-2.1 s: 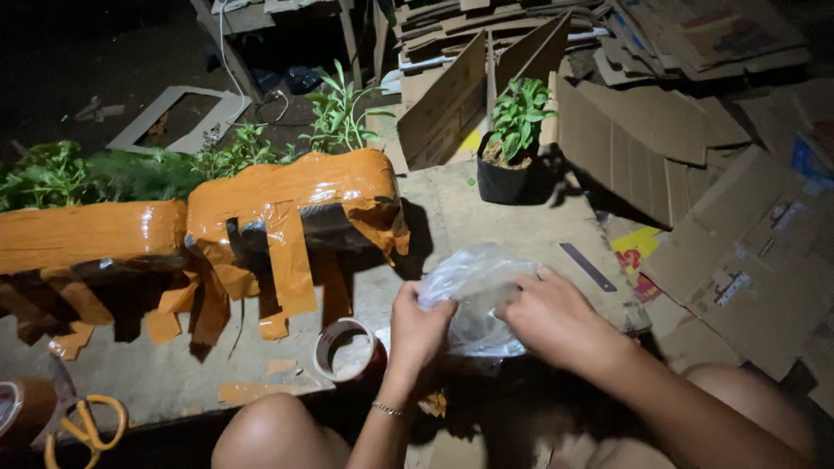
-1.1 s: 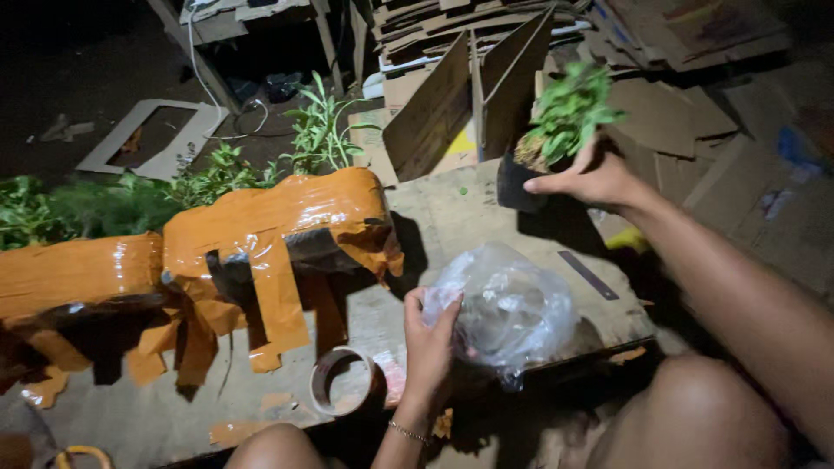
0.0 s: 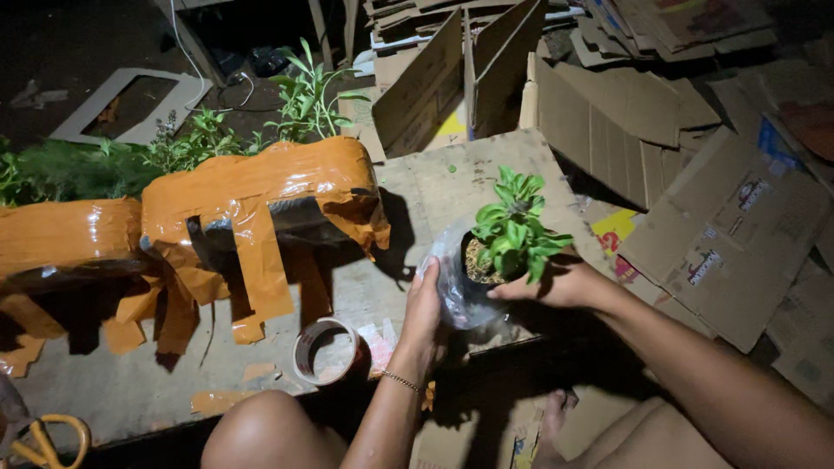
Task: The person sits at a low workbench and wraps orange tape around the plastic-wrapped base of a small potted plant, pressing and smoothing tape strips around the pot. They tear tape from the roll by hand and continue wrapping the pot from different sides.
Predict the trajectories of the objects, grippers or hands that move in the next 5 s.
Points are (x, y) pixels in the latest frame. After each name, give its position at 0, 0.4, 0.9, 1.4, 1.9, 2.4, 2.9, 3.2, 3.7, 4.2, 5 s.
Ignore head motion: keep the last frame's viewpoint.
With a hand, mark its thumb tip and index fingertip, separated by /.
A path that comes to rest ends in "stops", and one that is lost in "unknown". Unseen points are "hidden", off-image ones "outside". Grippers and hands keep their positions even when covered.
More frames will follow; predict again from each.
clear plastic bag: (461, 284) (493, 296) (493, 294) (495, 286) (495, 287) (500, 281) (505, 273) (502, 274) (502, 272) (502, 279) (512, 280)
left hand: (431, 259)/(449, 253) (460, 278)/(436, 276) (438, 282)/(432, 283) (421, 242)/(433, 248) (454, 253)/(447, 274) (458, 223)/(462, 235) (464, 216)/(466, 230) (455, 227)/(440, 228) (449, 232)/(456, 244) (448, 248)/(450, 252) (468, 266)/(466, 255)
right hand: (494, 296)/(497, 266) (567, 278)/(569, 216) (549, 241)/(555, 238) (563, 222)/(567, 230) (536, 242)/(534, 251) (544, 210)/(526, 216) (551, 207)/(539, 213) (557, 200)/(554, 198) (542, 203)/(541, 218) (555, 225)/(553, 234) (563, 221)/(559, 223)

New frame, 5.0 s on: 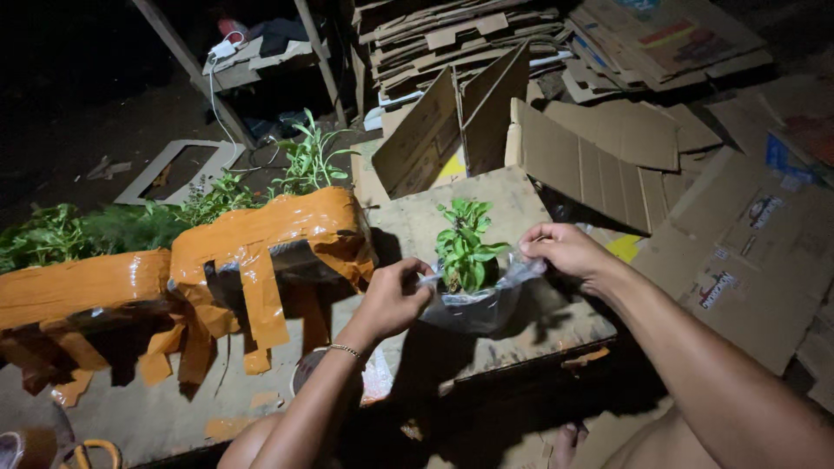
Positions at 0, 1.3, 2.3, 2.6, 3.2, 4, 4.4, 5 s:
left hand: (426, 289)/(426, 280) (425, 296)/(420, 273) (422, 279)/(425, 273) (422, 278)/(426, 270) (415, 278)/(430, 267) (418, 283)/(431, 271) (432, 293)/(435, 280) (428, 315)/(444, 318)
right hand: (522, 247)/(519, 249) (519, 264)/(512, 237) (529, 275)/(517, 259) (519, 262)/(511, 262) (531, 285)/(510, 272) (537, 276)/(539, 272) (516, 252)/(518, 272) (500, 241)/(501, 239)

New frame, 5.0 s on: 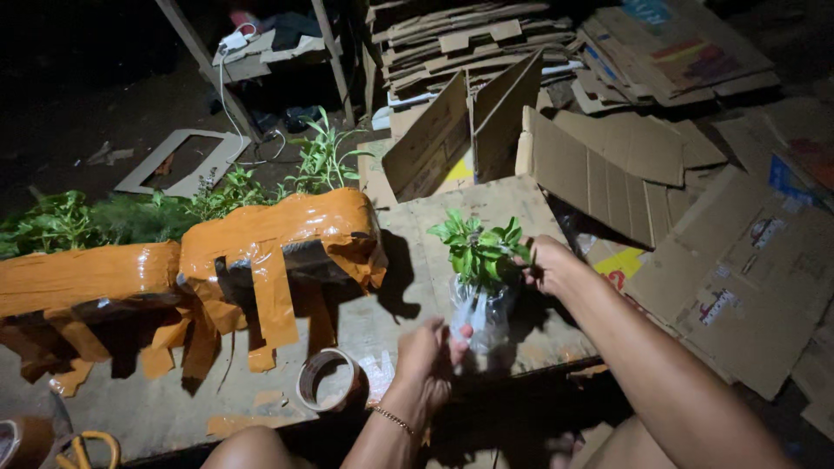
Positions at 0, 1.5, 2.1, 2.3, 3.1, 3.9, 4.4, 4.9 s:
small leafy plant in black pot: (481, 262) (490, 251) (481, 237) (485, 239) (481, 241) (486, 237) (483, 229) (491, 236)
clear plastic bag: (480, 313) (470, 279) (481, 270) (478, 269) (465, 270) (476, 276) (473, 269) (487, 275)
left hand: (439, 321)/(454, 324) (434, 282)/(418, 270) (467, 280)/(458, 270) (471, 280)/(467, 269) (481, 298)/(472, 277) (471, 305)/(475, 280) (466, 281)/(465, 272) (460, 254)/(455, 256)
right hand: (512, 250)/(514, 248) (529, 264)/(533, 254) (520, 258)/(510, 262) (509, 273)/(504, 276) (492, 324)/(472, 289) (514, 280)/(505, 272) (496, 262)/(490, 256) (529, 248)/(515, 221)

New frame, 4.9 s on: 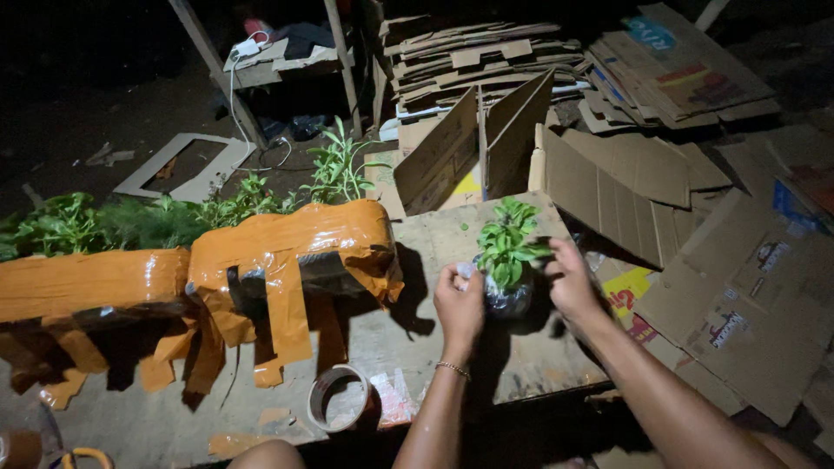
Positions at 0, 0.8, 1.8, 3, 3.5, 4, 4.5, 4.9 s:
small leafy plant in black pot: (508, 254) (509, 282) (511, 282) (511, 286) (489, 279) (490, 272) (497, 289) (492, 295)
clear plastic bag: (503, 293) (493, 313) (493, 310) (487, 305) (500, 314) (498, 306) (483, 317) (479, 327)
left hand: (476, 271)/(471, 273) (482, 265)/(490, 250) (467, 270)/(468, 258) (509, 325)/(477, 303) (496, 296)/(468, 297) (497, 291)/(462, 303) (473, 324)/(465, 313) (465, 322)/(472, 320)
right hand: (546, 267)/(533, 240) (506, 270)/(490, 247) (512, 258)/(503, 255) (521, 271)/(513, 269) (527, 309)/(522, 309) (502, 331)/(501, 315) (494, 327)/(502, 315) (497, 326)/(500, 331)

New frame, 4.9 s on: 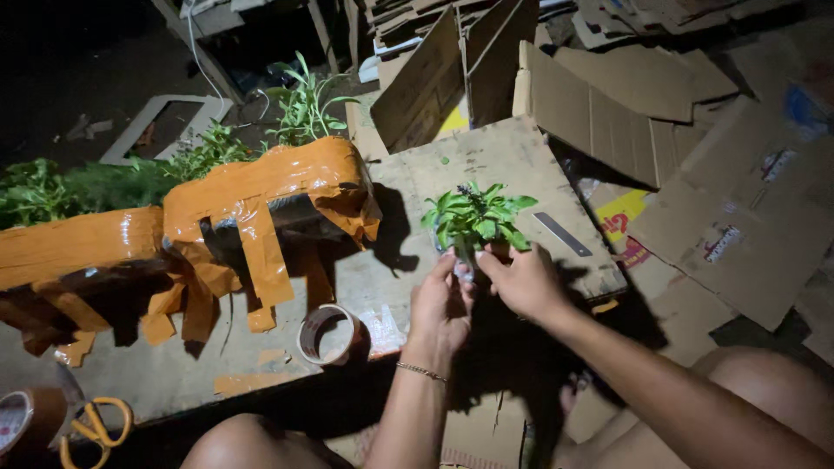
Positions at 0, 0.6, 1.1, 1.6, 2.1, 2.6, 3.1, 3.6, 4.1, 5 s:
small leafy plant in black pot: (476, 225) (475, 215) (480, 217) (479, 221) (481, 219) (480, 214) (481, 208) (483, 211) (480, 207) (473, 214)
clear plastic bag: (464, 258) (460, 251) (464, 246) (460, 248) (460, 246) (460, 240) (466, 236) (463, 241) (461, 231) (463, 246)
left hand: (449, 254)/(456, 252) (446, 303)/(440, 293) (472, 262)/(470, 249) (467, 261)/(479, 260) (458, 245)/(459, 252) (454, 245)/(457, 253) (468, 231)/(473, 243) (466, 225)/(471, 241) (470, 216)/(483, 227) (451, 249)/(449, 256)
right hand: (481, 256)/(485, 261) (475, 246)/(475, 239) (489, 251)/(488, 244) (486, 257)/(487, 244) (492, 262)/(481, 248) (495, 253)/(484, 238) (500, 254)/(487, 244) (491, 260)/(486, 250) (482, 239)/(477, 236) (478, 234)/(479, 215)

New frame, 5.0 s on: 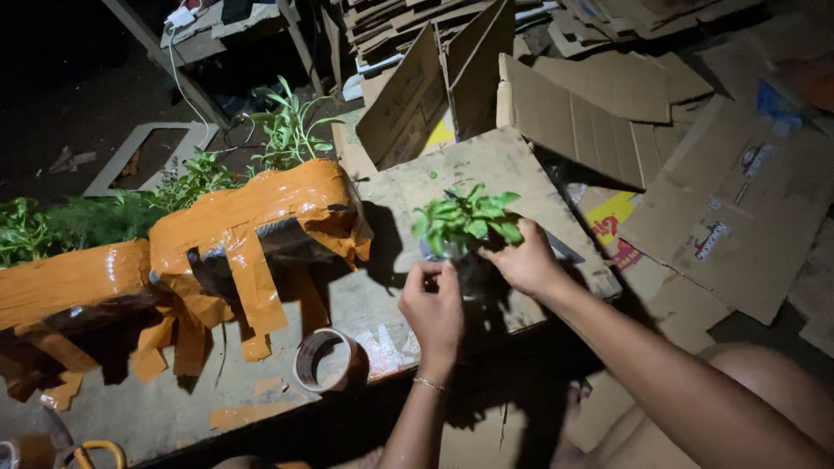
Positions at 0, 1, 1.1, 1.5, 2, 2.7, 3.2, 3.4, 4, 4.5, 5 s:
small leafy plant in black pot: (465, 227) (459, 224) (457, 224) (459, 226) (461, 225) (452, 224) (457, 226) (457, 227) (469, 224) (465, 224) (460, 208)
left hand: (446, 263)/(444, 270) (427, 264)/(405, 249) (426, 266)/(412, 253) (445, 275)/(440, 248) (452, 267)/(442, 253) (445, 262)/(440, 249) (431, 260)/(426, 258) (422, 263)/(420, 267) (430, 201)/(428, 193) (462, 244)/(450, 207) (454, 228)/(454, 212)
right hand: (472, 245)/(472, 227) (489, 216)/(488, 211) (487, 216)/(490, 214) (488, 226)/(488, 219) (483, 233)/(479, 222) (467, 237)/(469, 228) (472, 231)/(459, 230) (475, 235)/(470, 230) (496, 260)/(513, 235) (489, 247)/(481, 224) (470, 234)/(471, 212)

